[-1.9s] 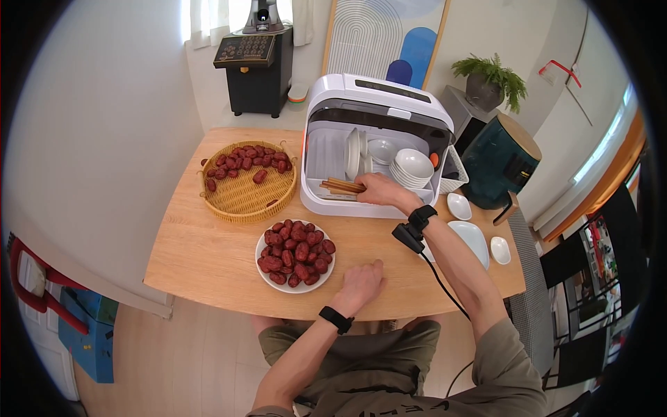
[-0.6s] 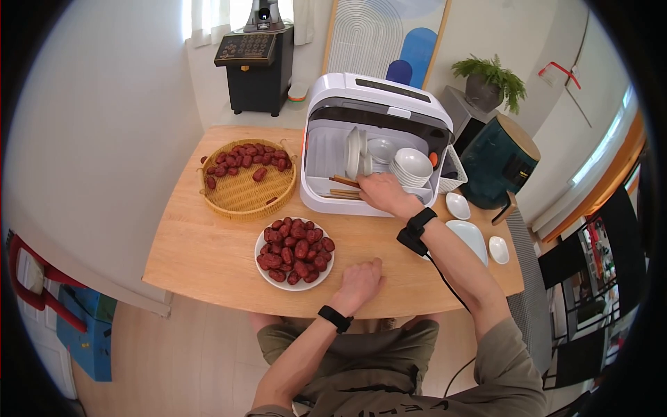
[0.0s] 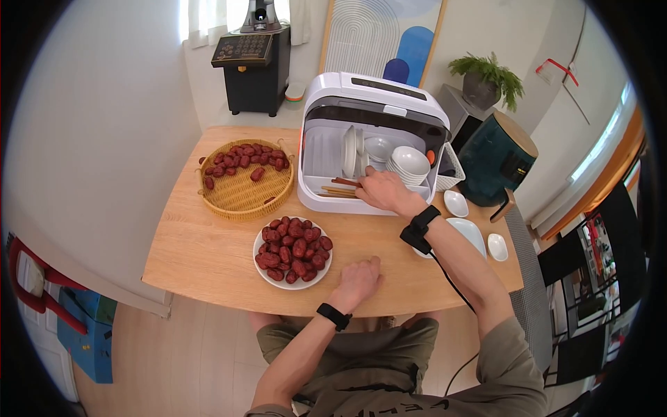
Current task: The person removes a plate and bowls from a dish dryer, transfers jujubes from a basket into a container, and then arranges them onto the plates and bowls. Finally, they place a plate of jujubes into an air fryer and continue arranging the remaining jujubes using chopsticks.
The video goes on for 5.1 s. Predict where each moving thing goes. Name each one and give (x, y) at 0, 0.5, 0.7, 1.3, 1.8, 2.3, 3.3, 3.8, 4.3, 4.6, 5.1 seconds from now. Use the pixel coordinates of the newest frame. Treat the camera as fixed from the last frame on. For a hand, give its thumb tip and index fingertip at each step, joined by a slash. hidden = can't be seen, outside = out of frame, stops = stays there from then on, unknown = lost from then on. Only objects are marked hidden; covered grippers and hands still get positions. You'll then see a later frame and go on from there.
pair of dark brown chopsticks: (361, 185) (364, 181) (365, 181) (397, 157) (412, 164) (430, 167) (484, 234) (477, 262) (473, 274) (479, 265) (469, 261)
round white plate of jujubes: (293, 252) (293, 252) (293, 252) (293, 252) (293, 252) (293, 252) (294, 252) (352, 261) (372, 263) (380, 262) (380, 261)
left hand: (381, 276)/(372, 266) (381, 276)/(371, 267) (381, 276)/(371, 266) (381, 276)/(372, 266) (382, 275)/(372, 267) (380, 275)/(370, 271) (256, 246)/(259, 239) (315, 253)/(317, 243) (336, 251)/(337, 244) (338, 247)/(338, 248) (324, 227)/(322, 235)
right hand: (361, 189)/(370, 189) (364, 186)/(366, 179) (365, 186)/(366, 180) (391, 156)/(395, 158) (411, 160)/(409, 167) (428, 162)/(420, 168) (491, 228)/(479, 224) (476, 261)/(469, 257) (472, 272)/(467, 267) (475, 262)/(472, 261) (461, 259)/(458, 255)

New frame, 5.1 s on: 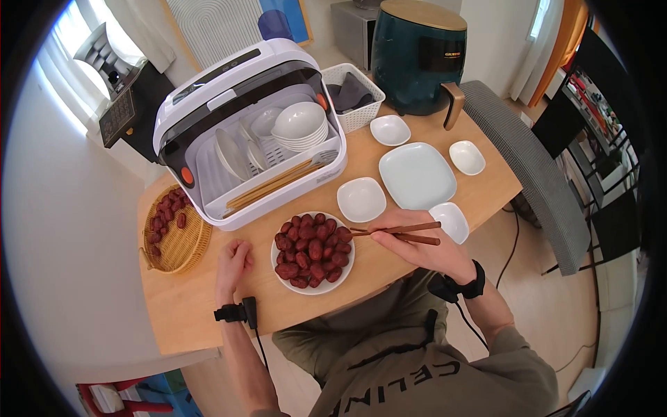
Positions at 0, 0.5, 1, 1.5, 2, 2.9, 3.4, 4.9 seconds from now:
pair of dark brown chopsticks: (394, 232) (384, 234) (383, 236) (386, 234) (447, 187) (472, 175) (479, 171) (478, 172)
red jujube: (344, 235) (340, 235) (339, 236) (339, 235) (380, 191) (429, 196) stops
right hand: (379, 237)/(375, 231) (369, 237)/(368, 233) (367, 239)/(367, 237) (370, 239)/(370, 236) (434, 183)/(433, 184) (466, 169)/(465, 176) (473, 164)/(471, 169) (472, 161)/(470, 167)

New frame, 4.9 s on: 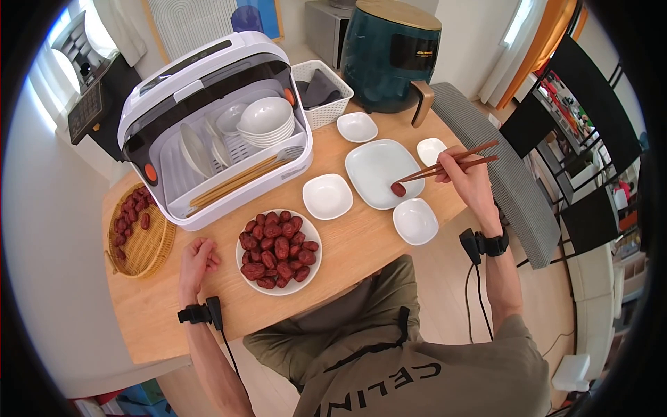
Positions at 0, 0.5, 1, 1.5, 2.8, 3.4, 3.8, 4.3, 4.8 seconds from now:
pair of dark brown chopsticks: (448, 167) (444, 172) (437, 178) (433, 186) (338, 275) (417, 201) (453, 186) (454, 183) (428, 212)
red jujube: hidden hidden hidden hidden (280, 270) (346, 194) (405, 185) (398, 190) (398, 190)
right hand: (442, 156)/(439, 162) (437, 163)/(436, 168) (426, 172)/(426, 173) (426, 174)/(423, 179) (320, 280)/(316, 272) (405, 200)/(404, 198) (446, 181)/(444, 181) (449, 177)/(447, 177) (422, 207)/(418, 208)

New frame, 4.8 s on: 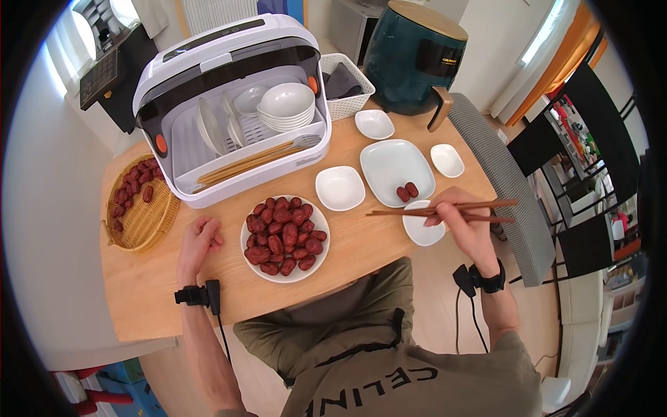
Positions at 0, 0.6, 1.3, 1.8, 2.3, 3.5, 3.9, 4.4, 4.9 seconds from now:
pair of dark brown chopsticks: (443, 212) (378, 221) (381, 245) (350, 248) (366, 266) (433, 154) (436, 155) (444, 156) (439, 175)
red jujube: (306, 263) (306, 263) (306, 263) (304, 263) (303, 267) (400, 179) stops
right hand: (439, 206)/(434, 207) (360, 224)/(362, 222) (364, 244)/(363, 248) (331, 249)/(333, 250) (350, 268)/(348, 265) (424, 151)/(424, 157) (427, 151)/(428, 157) (435, 151)/(436, 155) (428, 174)/(426, 175)

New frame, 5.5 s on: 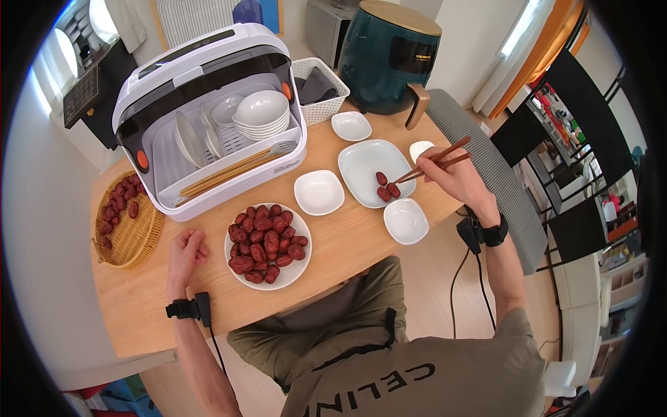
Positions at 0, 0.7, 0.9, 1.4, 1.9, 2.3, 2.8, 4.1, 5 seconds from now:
pair of dark brown chopsticks: (432, 165) (427, 172) (374, 216) (354, 219) (338, 226) (354, 217) (347, 226) (399, 123) (378, 192)
red jujube: (299, 241) (299, 241) (299, 241) (299, 241) (299, 241) (299, 241) (295, 238) (376, 151) (376, 150)
right hand: (422, 161)/(422, 164) (417, 164)/(412, 167) (358, 213)/(356, 210) (341, 220)/(340, 224) (323, 231)/(325, 228) (339, 223)/(339, 223) (332, 230)/(332, 229) (392, 114)/(395, 123) (366, 188)/(363, 192)

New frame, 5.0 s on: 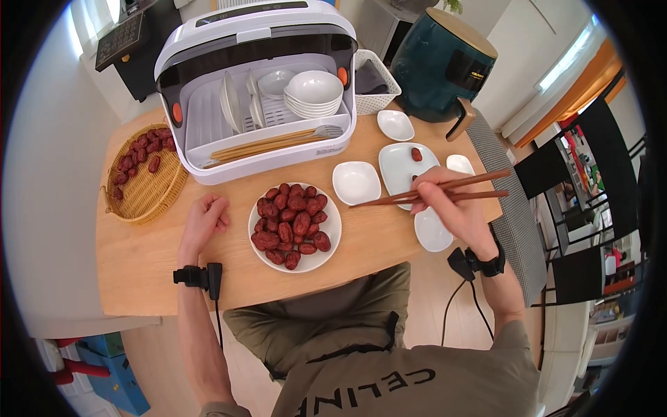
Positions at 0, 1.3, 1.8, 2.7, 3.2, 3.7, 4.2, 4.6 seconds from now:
pair of dark brown chopsticks: (430, 194) (394, 232) (375, 242) (432, 126) (434, 127) (459, 130) (458, 137) (458, 138)
red jujube: hidden (306, 232) (306, 233) (411, 155) stops
right hand: (421, 187)/(416, 190) (380, 232)/(380, 231) (362, 243)/(361, 239) (422, 127)/(424, 133) (425, 127)/(425, 131) (454, 122)/(453, 129) (451, 131)/(450, 138) (452, 130)/(450, 136)

